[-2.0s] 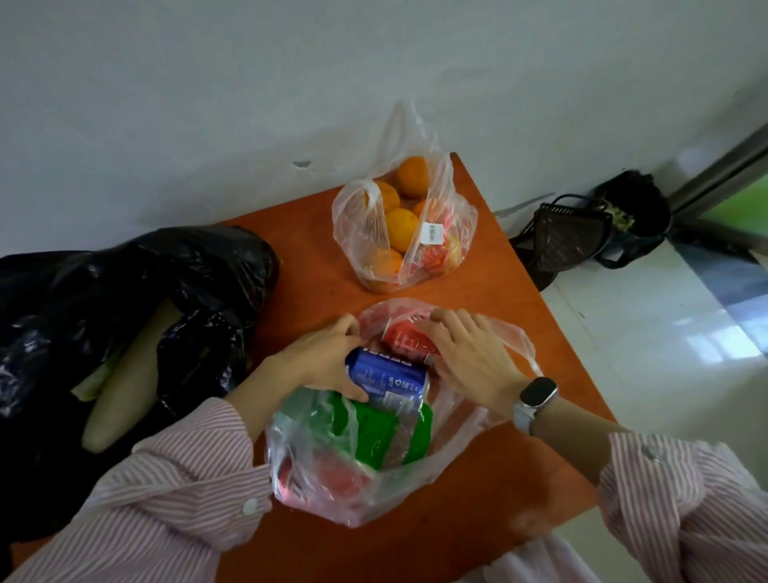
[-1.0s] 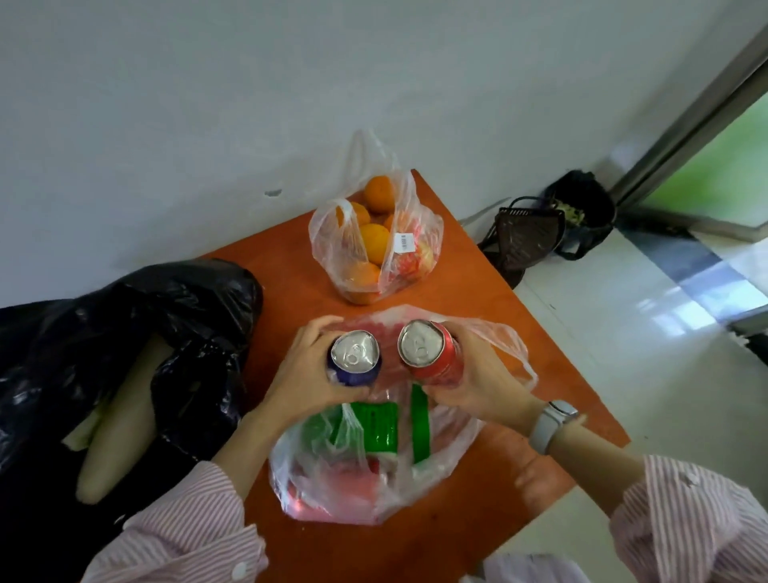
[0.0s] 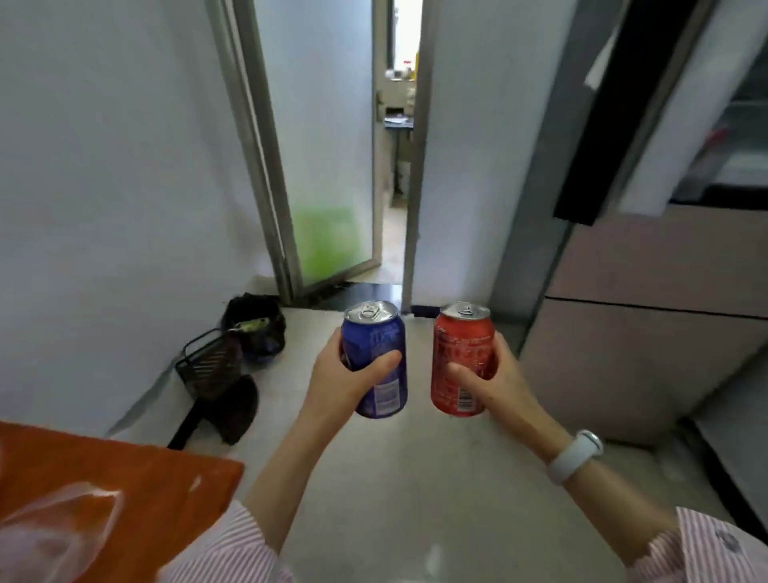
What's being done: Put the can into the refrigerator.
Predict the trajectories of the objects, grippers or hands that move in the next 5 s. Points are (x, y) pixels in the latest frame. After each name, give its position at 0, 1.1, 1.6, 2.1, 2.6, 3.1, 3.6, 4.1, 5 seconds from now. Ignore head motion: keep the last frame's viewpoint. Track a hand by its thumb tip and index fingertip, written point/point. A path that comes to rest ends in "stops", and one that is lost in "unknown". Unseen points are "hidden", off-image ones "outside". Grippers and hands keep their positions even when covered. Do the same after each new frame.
blue Pepsi can: (374, 359) outside outside outside outside outside hidden hidden hidden
red cola can: (462, 359) outside outside outside outside outside hidden hidden hidden
left hand: (403, 361)/(383, 331) outside outside outside outside outside (629, 404)/(597, 400) outside outside
right hand: (447, 365)/(466, 324) outside outside outside outside outside (688, 376)/(663, 368) outside outside

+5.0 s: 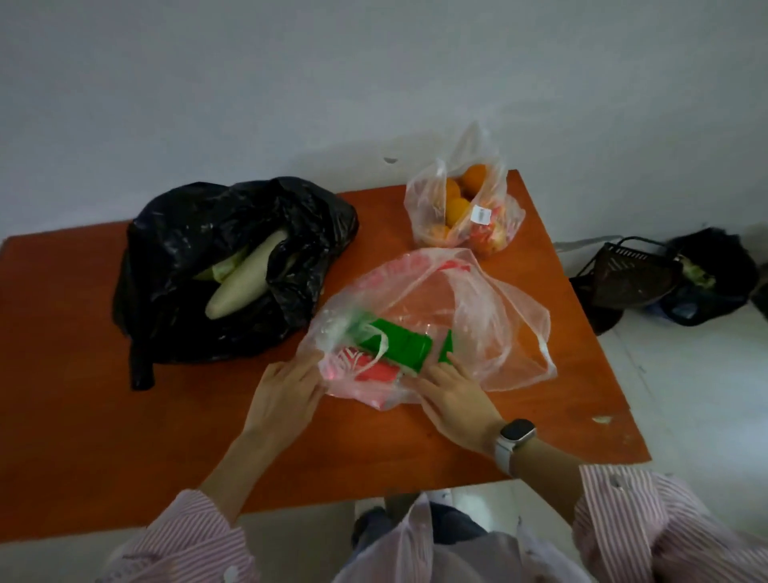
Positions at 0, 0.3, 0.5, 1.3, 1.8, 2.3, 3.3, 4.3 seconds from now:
red cola can: (362, 368) (362, 368) (362, 368) (362, 368) (362, 368) (389, 400) (357, 344) (329, 326)
green food packet: (398, 341) (398, 341) (398, 341) (398, 341) (398, 341) (410, 362) (412, 374) (412, 341)
large translucent plastic bag: (426, 327) (423, 346) (424, 348) (406, 352) (422, 364) (418, 362) (422, 364) (350, 338)
left hand: (317, 391)/(322, 381) (318, 407)/(332, 395) (295, 374)/(300, 375) (320, 361)/(331, 341) (332, 382)/(346, 361) (386, 412)/(396, 363) (373, 366)/(344, 327) (330, 311)/(332, 318)
right hand: (419, 397)/(401, 380) (415, 423)/(397, 398) (415, 429)/(409, 409) (379, 306)/(363, 291) (422, 336)/(411, 319) (421, 368)/(423, 337) (424, 400)/(438, 360) (409, 313)/(417, 315)

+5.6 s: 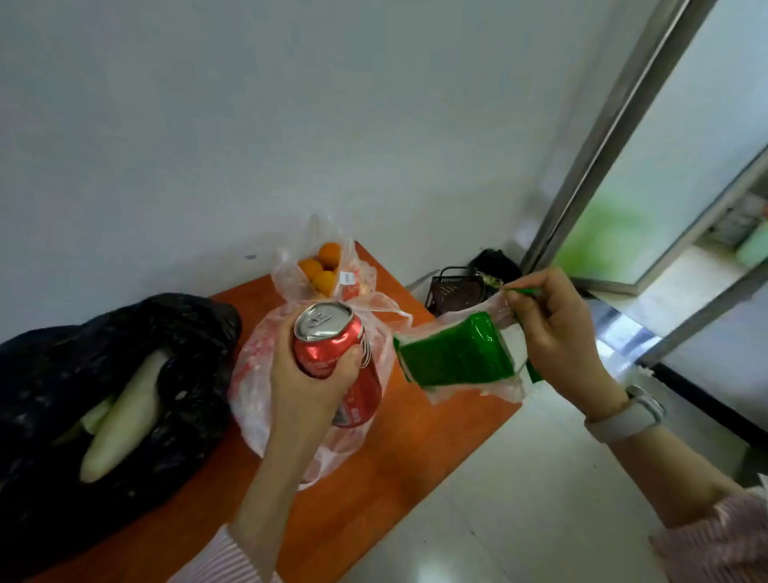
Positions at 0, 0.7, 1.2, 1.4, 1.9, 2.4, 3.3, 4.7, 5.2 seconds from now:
red cola can: (337, 363) outside hidden hidden hidden hidden hidden hidden hidden
green food packet: (462, 353) outside hidden hidden hidden hidden hidden hidden hidden
left hand: (363, 345)/(315, 303) outside unknown

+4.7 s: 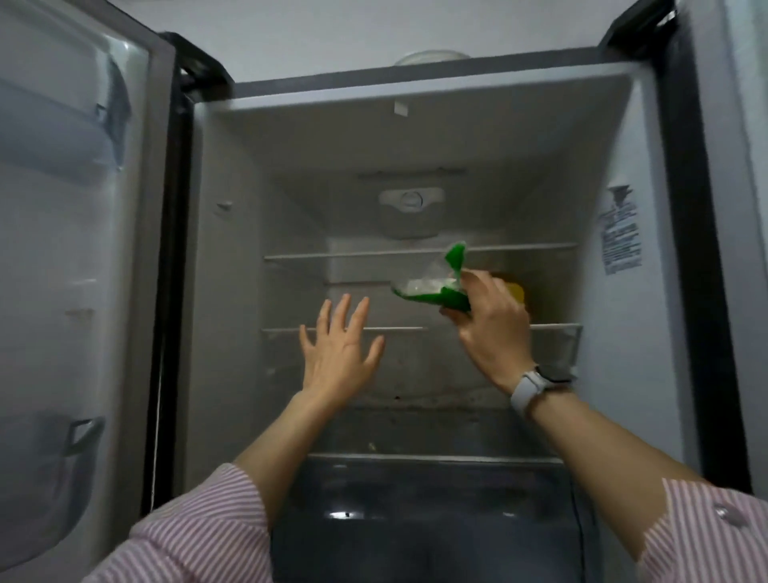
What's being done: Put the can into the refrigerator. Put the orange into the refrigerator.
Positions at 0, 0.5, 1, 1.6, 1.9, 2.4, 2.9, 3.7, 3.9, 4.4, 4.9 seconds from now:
green food packet: (434, 288) (418, 309) (422, 307) (429, 313) stops
left hand: (381, 333)/(365, 294) (375, 337)/(372, 308) (376, 353)/(367, 307) (353, 538)/(344, 488) outside unknown
right hand: (442, 313)/(451, 278) (424, 326)/(435, 291) (409, 318)/(423, 300) (432, 505)/(425, 474) outside unknown

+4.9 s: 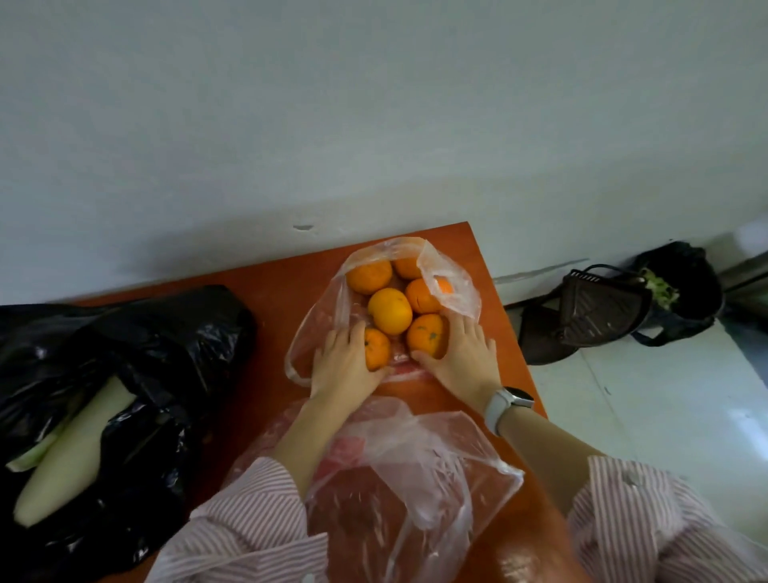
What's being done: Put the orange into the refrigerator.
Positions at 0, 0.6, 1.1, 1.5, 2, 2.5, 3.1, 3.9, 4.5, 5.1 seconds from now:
orange: (373, 349) (332, 339) outside hidden hidden hidden hidden hidden hidden hidden
orange: (428, 337) (447, 350) outside hidden hidden hidden hidden hidden hidden hidden
left hand: (394, 366)/(363, 316) (363, 349)/(314, 303) outside unknown
right hand: (413, 349)/(442, 307) (417, 379)/(467, 324) outside unknown

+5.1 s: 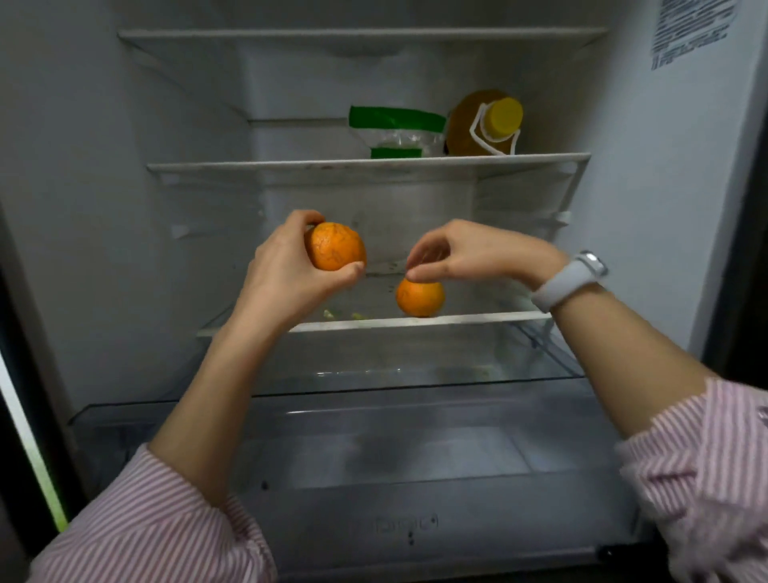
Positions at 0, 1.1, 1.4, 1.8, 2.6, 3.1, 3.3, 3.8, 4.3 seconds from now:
orange: (336, 248) (368, 389) (368, 396) (358, 403) (381, 516) hidden hidden hidden hidden
orange: (420, 296) (429, 388) (432, 405) (434, 399) (501, 509) hidden hidden hidden hidden
left hand: (363, 261)/(329, 210) (377, 401)/(383, 361) (378, 411)/(374, 369) (379, 399)/(385, 356) outside unknown
right hand: (400, 275)/(399, 265) (429, 405)/(412, 370) (433, 418)/(416, 379) (433, 403)/(415, 369) outside unknown

